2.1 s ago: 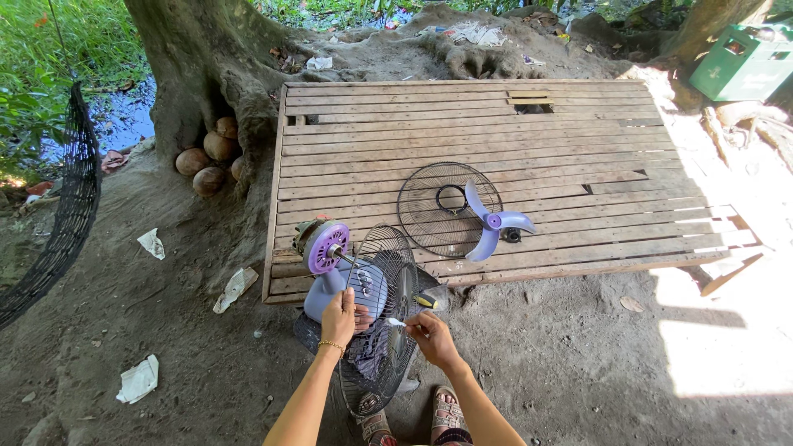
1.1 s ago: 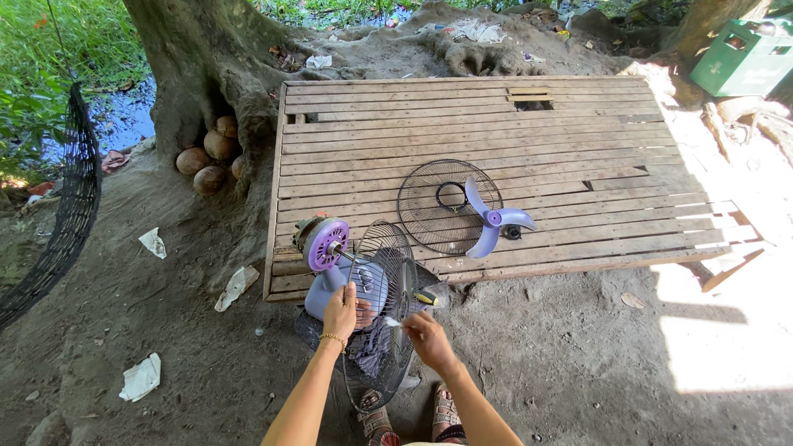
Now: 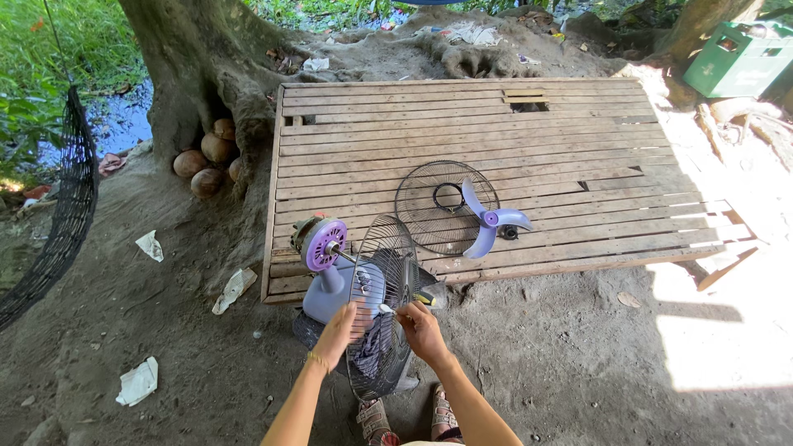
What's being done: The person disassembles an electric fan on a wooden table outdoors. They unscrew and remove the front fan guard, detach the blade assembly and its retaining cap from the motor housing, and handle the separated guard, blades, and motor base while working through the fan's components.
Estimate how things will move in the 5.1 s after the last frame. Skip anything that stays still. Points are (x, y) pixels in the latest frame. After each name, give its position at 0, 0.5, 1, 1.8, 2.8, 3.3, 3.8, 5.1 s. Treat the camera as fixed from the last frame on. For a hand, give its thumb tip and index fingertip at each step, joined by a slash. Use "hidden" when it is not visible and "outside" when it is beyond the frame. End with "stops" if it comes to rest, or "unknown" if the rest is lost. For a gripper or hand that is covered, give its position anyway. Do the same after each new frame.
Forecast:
black wire front fan guard: (382, 307) (378, 325) (379, 321) (381, 320) (379, 320) (377, 322) stops
left hand: (354, 300)/(366, 303) (354, 288)/(366, 311) (357, 278)/(369, 301) (358, 276)/(370, 297) (357, 274)/(369, 294) (353, 294)/(369, 311) (361, 272)/(374, 292) (357, 294)/(373, 307)

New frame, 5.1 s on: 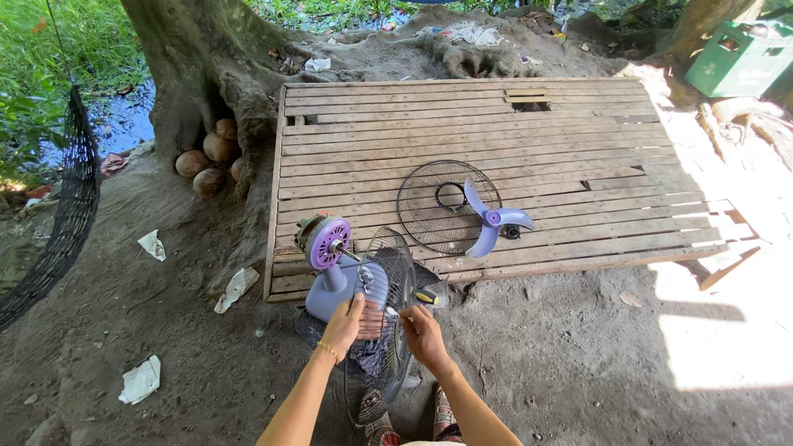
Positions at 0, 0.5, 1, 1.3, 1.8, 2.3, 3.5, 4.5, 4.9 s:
small white cleaning brush: (396, 315) (402, 315) (395, 311) (393, 312) (397, 315) (400, 318) (382, 302) (396, 299) (384, 302)
left hand: (360, 292)/(376, 305) (363, 276)/(377, 289) (360, 275)/(374, 288) (360, 275)/(375, 288) (359, 273)/(373, 287) (362, 272)/(376, 285) (362, 281)/(375, 301) (368, 262)/(373, 286) (368, 261)/(373, 287)

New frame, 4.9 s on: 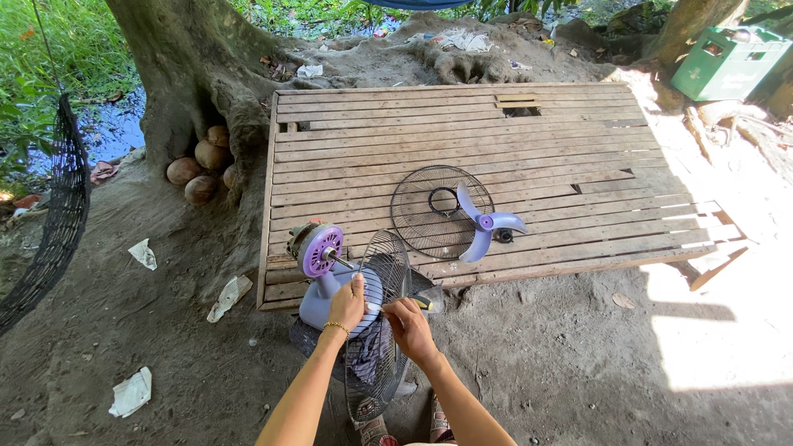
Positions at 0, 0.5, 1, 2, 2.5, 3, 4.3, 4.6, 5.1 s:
small white cleaning brush: (378, 308) (379, 308) (370, 301) (412, 316) (397, 295) (393, 309) (387, 314) (394, 319) (383, 311)
left hand: (362, 268)/(366, 293) (360, 268)/(366, 289) (361, 266)/(369, 292) (350, 289)/(359, 305) (357, 272)/(368, 294) (346, 273)/(356, 288) stops
right hand: (386, 313)/(384, 308) (388, 314)/(386, 308) (381, 304)/(379, 297) (411, 314)/(415, 311) (404, 277)/(400, 293) (394, 292)/(398, 306) (386, 295)/(390, 310) (393, 301)/(397, 318) (381, 292)/(384, 306)

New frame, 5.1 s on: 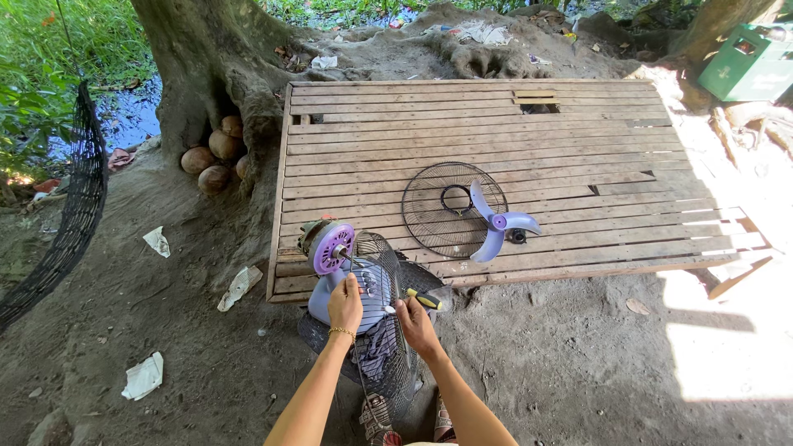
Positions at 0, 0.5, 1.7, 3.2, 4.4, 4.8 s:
small white cleaning brush: (393, 310) (413, 309) (399, 287) (409, 305) (408, 317) (397, 313)
left hand: (353, 267)/(362, 282) (368, 305)/(381, 317) (384, 284)/(390, 297) (368, 274)/(369, 296) stops
right hand: (391, 291)/(393, 305) (418, 293)/(410, 295) (405, 271)/(407, 286) (411, 290)/(414, 300) (409, 300)/(415, 312) (397, 296)/(406, 310)

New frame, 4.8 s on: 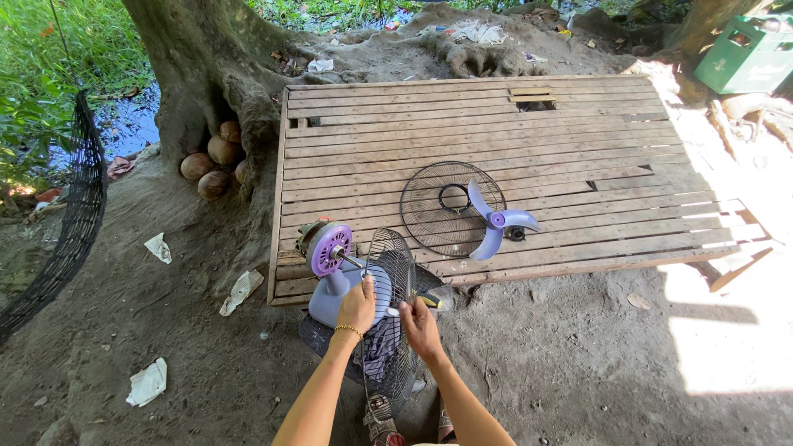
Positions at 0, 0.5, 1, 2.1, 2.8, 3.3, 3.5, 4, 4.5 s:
small white cleaning brush: (396, 312) (380, 303) (401, 304) (385, 311) (416, 311) (399, 286) (398, 290) (390, 284) (394, 293)
left hand: (371, 271)/(374, 293) (365, 268)/(373, 295) (363, 269)/(365, 288) (374, 264)/(374, 281) (381, 292)/(375, 286) (367, 284)/(377, 305) stops
right hand: (396, 296)/(406, 310) (384, 288)/(391, 300) (405, 289)/(408, 303) (388, 296)/(398, 309) (419, 297)/(414, 311) (407, 276)/(405, 285) (403, 281)/(406, 287) (397, 272)/(400, 281) (402, 280)/(403, 292)

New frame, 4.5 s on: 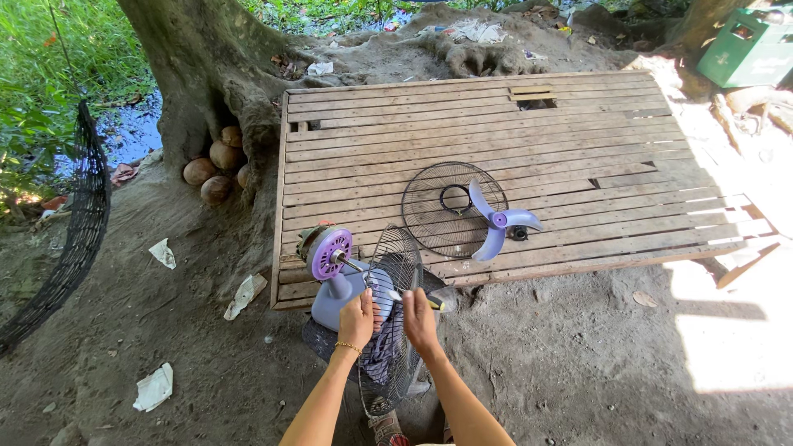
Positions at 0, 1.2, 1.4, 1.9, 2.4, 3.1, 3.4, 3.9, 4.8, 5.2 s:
small white cleaning brush: (396, 296) (394, 297) (409, 305) (404, 304) (389, 297) (388, 307) (412, 315) (410, 315) (407, 312) (403, 309)
left hand: (372, 284)/(380, 301) (372, 281)/(381, 300) (367, 280)/(377, 298) (369, 281)/(379, 300) (371, 276)/(381, 295) (370, 274)/(380, 294) (366, 275)/(376, 294) (366, 272)/(377, 281) stops
right hand: (404, 283)/(406, 295) (399, 285)/(403, 294) (413, 291)/(416, 301) (408, 290)/(411, 301) (393, 283)/(398, 292) (396, 293)/(398, 298) (415, 300)/(417, 307) (414, 302)/(416, 310) (410, 298)/(413, 308) (404, 296)/(409, 305)

